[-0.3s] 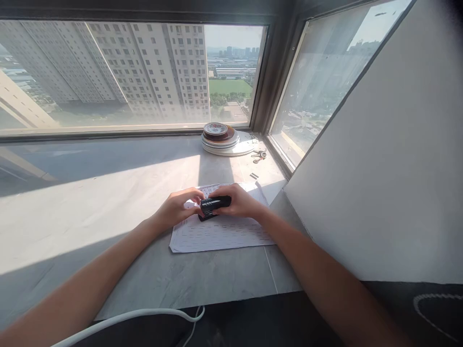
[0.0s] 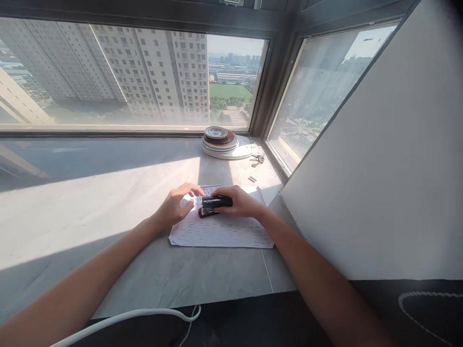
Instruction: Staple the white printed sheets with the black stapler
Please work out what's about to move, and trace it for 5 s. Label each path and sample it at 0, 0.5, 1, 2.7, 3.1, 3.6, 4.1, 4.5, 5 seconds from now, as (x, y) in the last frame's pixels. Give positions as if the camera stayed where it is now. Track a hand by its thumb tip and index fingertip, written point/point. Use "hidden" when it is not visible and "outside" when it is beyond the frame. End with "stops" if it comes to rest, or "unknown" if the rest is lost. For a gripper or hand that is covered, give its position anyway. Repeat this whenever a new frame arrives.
black stapler: (215, 205) (184, 227) (253, 255) (257, 327) (263, 317) (245, 292) (172, 248) (211, 249) (211, 249)
pair of staple strips: (252, 179) (252, 179) (252, 179) (252, 179) (252, 179) (252, 179) (252, 179) (252, 179) (237, 179)
right hand: (214, 211)/(210, 202) (201, 228)/(196, 215) (275, 222)/(273, 212) (252, 207)/(251, 218) (246, 208)/(248, 218) (271, 222)/(276, 219) (218, 211)/(221, 209) (261, 189)/(254, 192) (235, 190)/(233, 181)

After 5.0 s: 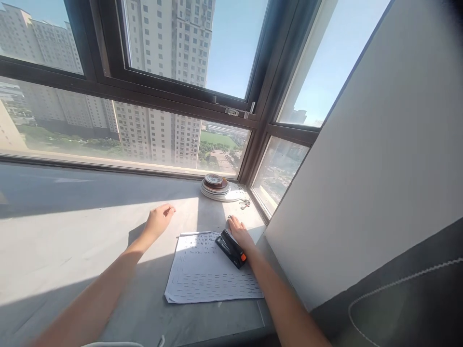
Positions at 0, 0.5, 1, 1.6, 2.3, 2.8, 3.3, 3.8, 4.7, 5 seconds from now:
black stapler: (231, 249) (231, 249) (231, 249) (231, 249) (234, 244) (234, 245) (230, 250) (225, 236) (221, 260) (221, 259)
white printed sheets: (213, 269) (145, 274) (212, 267) stops
pair of staple strips: (230, 220) (205, 218) (176, 215) stops
left hand: (173, 211)/(172, 215) (78, 209)/(77, 221) (143, 203)/(134, 217) (204, 243)/(191, 242) (202, 244)/(192, 243) (203, 226)/(203, 230) (206, 220)/(206, 225) unknown
right hand: (228, 230)/(226, 221) (172, 231)/(174, 217) (230, 232)/(228, 222) (232, 227)/(226, 223) (227, 250)/(222, 236) (238, 236)/(227, 237) (230, 252)/(227, 241) (234, 238)/(223, 237) (226, 259)/(224, 252) (231, 239)/(226, 235)

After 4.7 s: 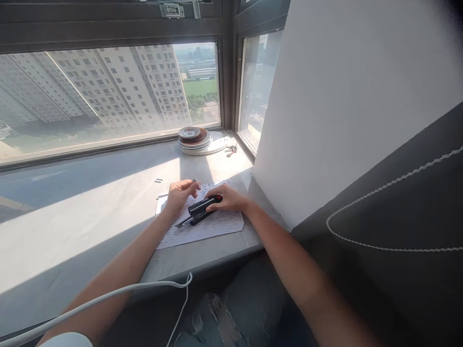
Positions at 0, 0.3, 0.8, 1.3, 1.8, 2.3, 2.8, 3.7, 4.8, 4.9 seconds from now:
black stapler: (203, 209) (205, 208) (205, 208) (205, 208) (205, 208) (206, 206) (214, 187) stops
pair of staple strips: hidden (202, 187) (211, 182) (232, 174) stops
left hand: (199, 183)/(199, 187) (208, 189)/(210, 193) (200, 184)/(202, 187) (167, 185)/(168, 179) (169, 182)/(171, 182) (185, 177)/(188, 178) (186, 177)/(190, 175) (201, 192)/(202, 189) (192, 196)/(195, 194) (190, 197)/(193, 194)
right hand: (205, 208)/(205, 202) (207, 189)/(203, 186) (216, 179)/(214, 182) (237, 176)/(233, 176) (232, 174)/(229, 175) (209, 210)/(204, 200) (216, 191)/(214, 186) stops

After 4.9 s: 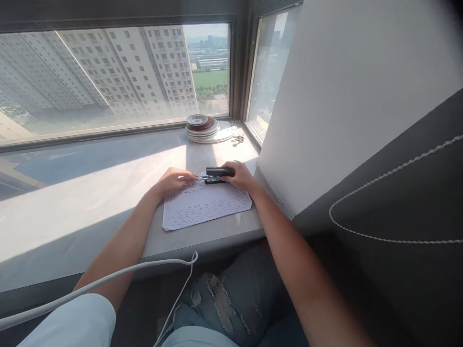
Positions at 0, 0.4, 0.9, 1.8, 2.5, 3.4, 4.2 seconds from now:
black stapler: (219, 174) (213, 181) (217, 180) (217, 182) (217, 182) (217, 182) (240, 172)
left hand: (194, 182)/(197, 180) (202, 181)/(203, 176) (184, 159)/(186, 162) (150, 150)/(150, 158) (95, 160)/(94, 164) (199, 185)/(201, 181) (169, 205)/(175, 190)
right hand: (221, 178)/(220, 173) (216, 185)/(213, 177) (219, 185)/(218, 178) (216, 173)/(209, 168) (189, 187)/(176, 188) (234, 162)/(232, 167) (249, 177)/(249, 168)

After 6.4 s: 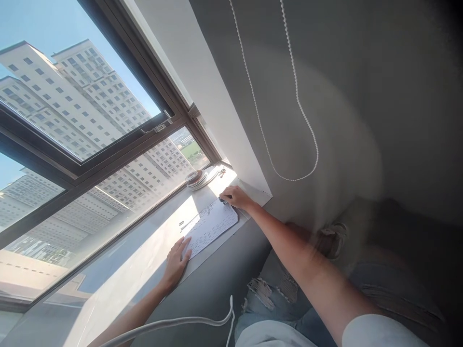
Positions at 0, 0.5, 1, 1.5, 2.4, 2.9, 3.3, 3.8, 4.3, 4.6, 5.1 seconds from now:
black stapler: (226, 199) (226, 200) (230, 196) (231, 192) (213, 218) (212, 219) (210, 220) (204, 218) (204, 218) (214, 211) (207, 219)
left hand: (190, 248)/(190, 238) (189, 248)/(191, 239) (190, 248)/(191, 239) (190, 249)/(191, 239) (192, 248)/(189, 238) (195, 220)/(200, 218) (192, 222)/(197, 220) (188, 222)/(195, 219) (196, 223)/(198, 220) (193, 223)/(194, 217) (197, 225)/(199, 223)
right hand: (222, 197)/(221, 200) (222, 200)/(219, 203) (229, 203)/(226, 209) (235, 194)/(232, 190) (218, 204)/(213, 208) (218, 205)/(213, 209) (212, 211)/(210, 211) (212, 215)/(202, 218) (213, 215)/(202, 218) (215, 214)/(213, 209) (204, 226)/(201, 223)

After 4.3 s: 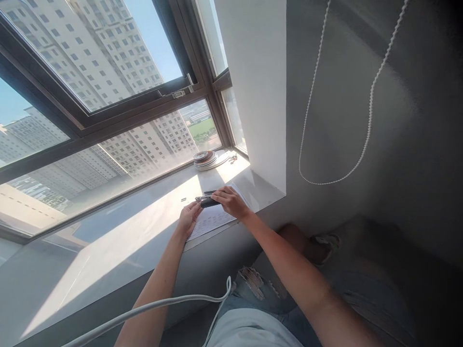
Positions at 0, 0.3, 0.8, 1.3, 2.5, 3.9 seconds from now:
black stapler: (208, 200) (219, 195) (212, 201) (221, 201) (221, 201) (222, 196)
pair of staple strips: hidden hidden (205, 204) (230, 181) stops
left hand: (200, 202)/(202, 200) (198, 202)/(199, 196) (203, 205)/(204, 204) (176, 200)/(183, 204) (184, 195)/(190, 194) (202, 205)/(204, 204)
right hand: (219, 199)/(208, 199) (221, 198)/(220, 193) (209, 207)/(206, 204) (229, 183)/(229, 185) (241, 180)/(238, 181) (224, 198)/(223, 194)

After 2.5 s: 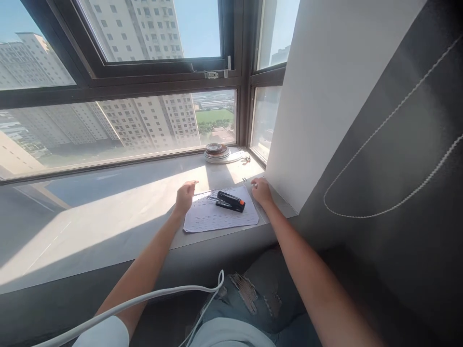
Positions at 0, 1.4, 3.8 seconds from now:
black stapler: (230, 201) (233, 197) (202, 214)
left hand: (193, 184)/(199, 185) (210, 200)/(212, 199) (140, 202)/(146, 196)
right hand: (253, 184)/(250, 185) (235, 199)/(233, 194) (213, 193)/(209, 184)

